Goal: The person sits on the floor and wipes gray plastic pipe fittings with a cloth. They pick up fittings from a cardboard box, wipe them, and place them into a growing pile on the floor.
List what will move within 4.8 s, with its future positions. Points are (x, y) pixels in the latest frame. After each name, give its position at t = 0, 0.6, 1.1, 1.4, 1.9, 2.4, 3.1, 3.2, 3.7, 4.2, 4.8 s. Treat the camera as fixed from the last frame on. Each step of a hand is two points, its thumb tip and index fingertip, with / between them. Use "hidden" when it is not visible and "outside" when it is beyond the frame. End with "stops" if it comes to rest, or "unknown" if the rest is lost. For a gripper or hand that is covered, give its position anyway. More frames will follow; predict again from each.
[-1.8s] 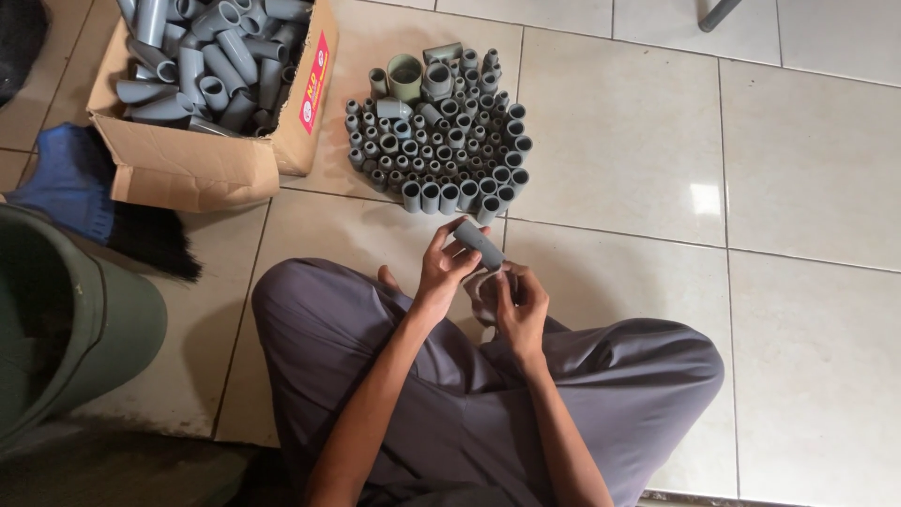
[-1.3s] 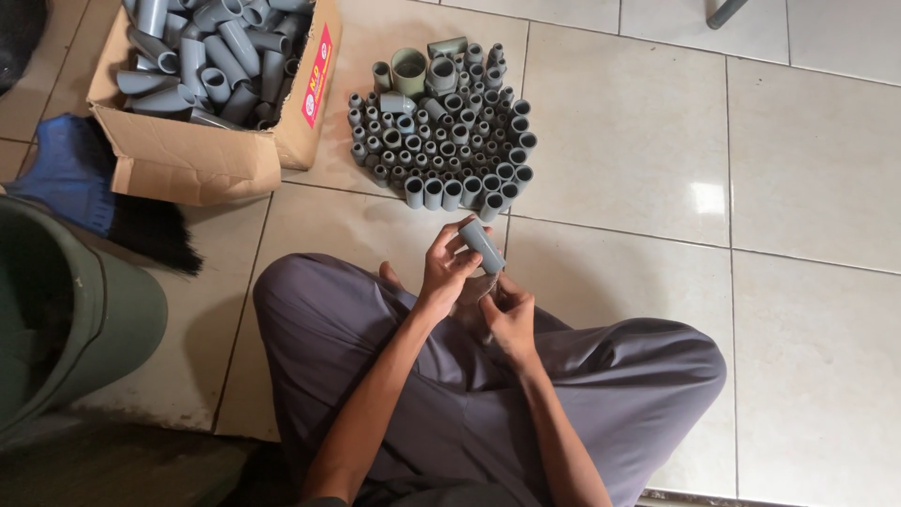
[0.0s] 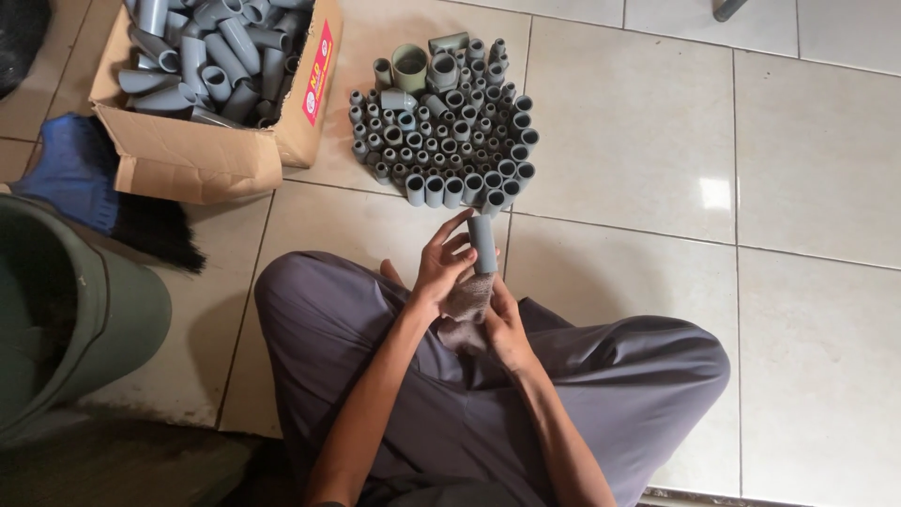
gray plastic pipe fitting: (481, 244) (480, 240) (486, 240) (493, 241) (485, 247) (481, 251) (486, 253) (500, 255) (492, 255) (487, 249) (487, 246)
brownish wiping cloth: (467, 307) (477, 296) (479, 294) (483, 317) (486, 314) (479, 325) (487, 328) stops
left hand: (480, 252)/(471, 209) (489, 250)/(467, 218) (496, 254)/(475, 209) (499, 259)/(482, 211) (494, 260)/(474, 224) (492, 261)/(475, 245) (492, 268)/(475, 236) (501, 270)/(491, 231) (496, 272)/(487, 224) (488, 263)/(480, 231) (485, 255)/(479, 235)
right hand: (473, 297)/(466, 269) (493, 297)/(483, 275) (493, 276)/(484, 290) (493, 276)/(477, 265) (490, 284)/(473, 276) (488, 287)/(474, 291) (497, 288)/(484, 289) (506, 286)/(497, 285) (505, 292)/(494, 298) (492, 292)/(484, 298) (497, 298)/(487, 295)

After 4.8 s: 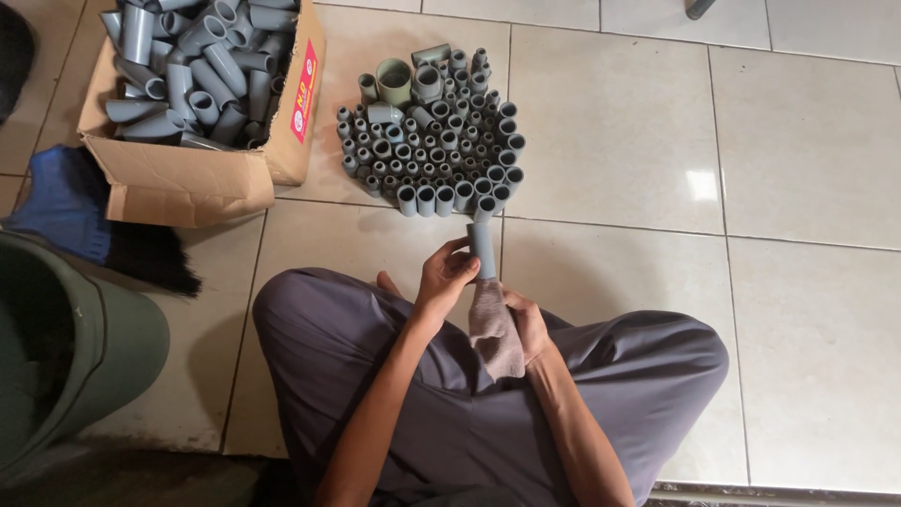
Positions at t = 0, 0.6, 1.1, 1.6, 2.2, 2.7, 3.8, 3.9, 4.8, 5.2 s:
brownish wiping cloth: (493, 330) (522, 295) (504, 305) (480, 301) (481, 321) (482, 326) (471, 326) (475, 329) (489, 336) (502, 332)
left hand: (480, 260)/(474, 241) (466, 244)/(479, 230) (484, 260)/(486, 228) (483, 254)/(470, 234) (487, 265)/(476, 224) (490, 260)/(470, 241) (484, 259)/(479, 238) (483, 261)/(480, 242) (493, 279)/(493, 254) (494, 271)/(486, 249)
right hand: (495, 302)/(485, 300) (535, 272)/(521, 266) (510, 279)/(492, 273) (493, 284)/(485, 302) (484, 292)/(475, 306) (485, 297)/(476, 302) (484, 306)/(475, 304) (482, 308)/(471, 303) (496, 313)/(484, 299) (515, 303)/(513, 308)

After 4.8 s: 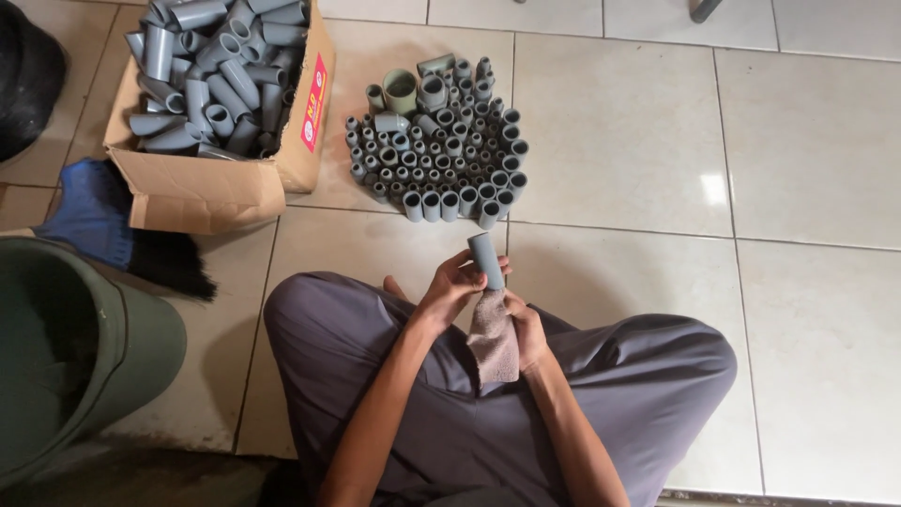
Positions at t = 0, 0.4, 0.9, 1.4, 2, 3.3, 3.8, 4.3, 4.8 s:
gray plastic pipe fitting: (486, 262) (489, 256) (463, 228) (470, 221) (467, 209) stops
brownish wiping cloth: (493, 338) (503, 334) (515, 301) (509, 301) (507, 249) (503, 267) (514, 268) (487, 358) (505, 302)
gray plastic pipe fitting: (172, 138) (172, 138) (172, 138) (172, 138) hidden hidden (218, 118) (489, 268) (500, 249)
left hand: (494, 281)/(494, 256) (497, 274)/(488, 253) (477, 239)/(457, 218) (482, 235)/(465, 238) (466, 266)/(452, 280) (153, 112)/(151, 96) (180, 92)/(177, 63) (488, 264)/(485, 229) (508, 279)/(498, 231)
right hand: (499, 315)/(487, 302) (516, 305)/(515, 309) (533, 286)/(524, 279) (524, 284)/(514, 277) (511, 232)/(531, 217) (532, 257)/(528, 251) (527, 284)/(529, 271) (524, 286)/(512, 295) (512, 270)/(542, 249)

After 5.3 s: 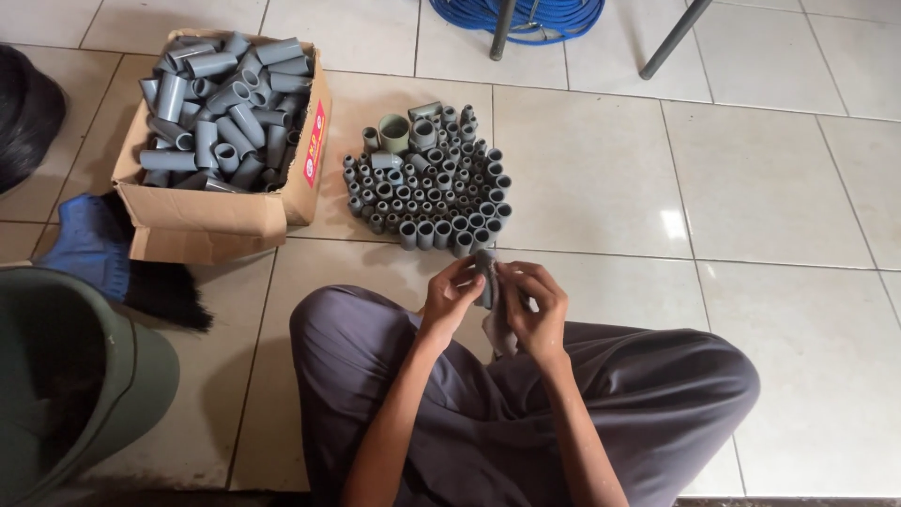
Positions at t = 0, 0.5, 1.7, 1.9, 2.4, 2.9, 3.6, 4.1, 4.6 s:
brownish wiping cloth: (497, 310) (495, 324) (502, 320) (499, 315) (499, 322) (501, 319) (515, 322) (512, 322) (508, 344)
gray plastic pipe fitting: (484, 279) (484, 285) (487, 276) (491, 280) (483, 275) (501, 290) (507, 290) (501, 290) (501, 282)
left hand: (487, 277)/(482, 254) (487, 281)/(483, 264) (485, 279)/(481, 269) (489, 284)/(483, 279) (487, 284)/(477, 277) (501, 294)/(496, 285) (508, 298)/(507, 283) (506, 298)/(506, 285) (509, 299)/(493, 268)
right hand: (505, 274)/(499, 268) (501, 282)/(501, 285) (506, 278)/(507, 280) (512, 274)/(511, 275) (505, 281)/(505, 282) (521, 274)/(519, 276) (526, 270)/(527, 271) (516, 277)/(518, 277) (521, 287)/(520, 288)

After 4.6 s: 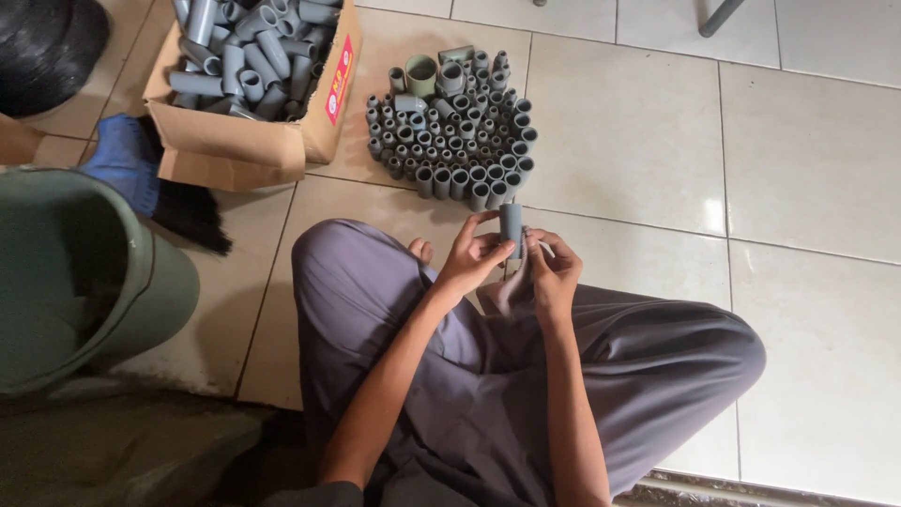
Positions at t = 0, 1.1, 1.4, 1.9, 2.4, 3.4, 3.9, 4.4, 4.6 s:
brownish wiping cloth: (508, 292) (511, 293) (503, 279) (497, 272) (492, 270) (497, 280) (494, 277) (498, 274) (505, 276)
gray plastic pipe fitting: (511, 232) (511, 250) (494, 238) (499, 241) (483, 229) (508, 248) (492, 233) (500, 239) (503, 241)
left hand: (515, 247)/(504, 216) (519, 266)/(510, 238) (500, 247)/(492, 224) (499, 246)/(492, 229) (490, 237)/(484, 224) (508, 254)/(504, 239) (490, 239)/(485, 219) (502, 247)/(496, 229) (501, 250)/(494, 228)
right hand: (528, 236)/(527, 236) (529, 242)/(528, 240) (513, 236)/(513, 237) (513, 228)/(511, 230) (501, 236)/(501, 238) (518, 228)/(516, 229) (507, 235)/(506, 236) (514, 232)/(513, 232) (517, 233)/(514, 234)

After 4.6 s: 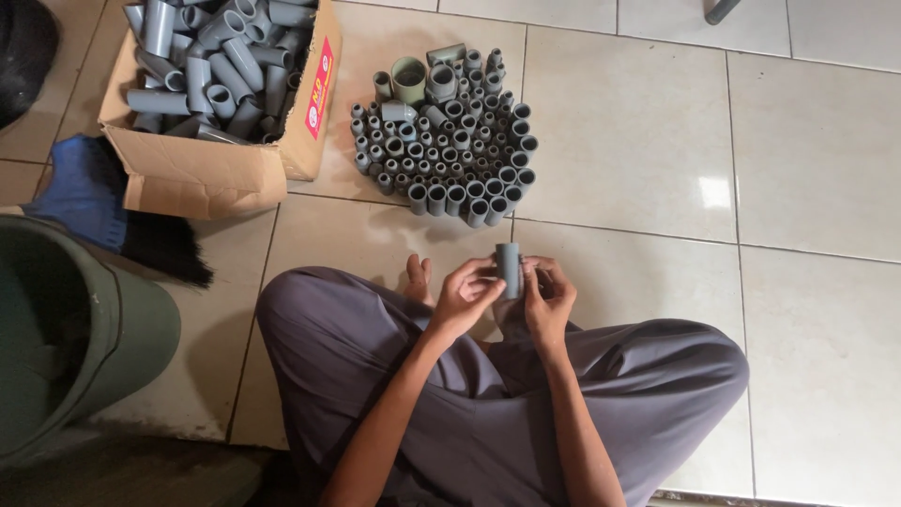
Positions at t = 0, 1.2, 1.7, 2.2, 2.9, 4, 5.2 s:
brownish wiping cloth: (511, 313) (511, 325) (511, 335) (513, 338) (505, 312) stops
gray plastic pipe fitting: (507, 270) (512, 283) (500, 286) (507, 286) (494, 272) (493, 272) (485, 260)
left hand: (506, 282)/(497, 256) (520, 291)/(509, 270) (511, 295)/(490, 278) (513, 298)/(498, 274) (497, 278)/(496, 259) (501, 288)/(495, 267) (493, 274)/(483, 246)
right hand: (523, 264)/(520, 265) (529, 276)/(527, 278) (514, 293)/(516, 294) (520, 293)/(521, 290) (506, 268)/(507, 267) (507, 265)/(510, 264) (499, 274)/(501, 273)

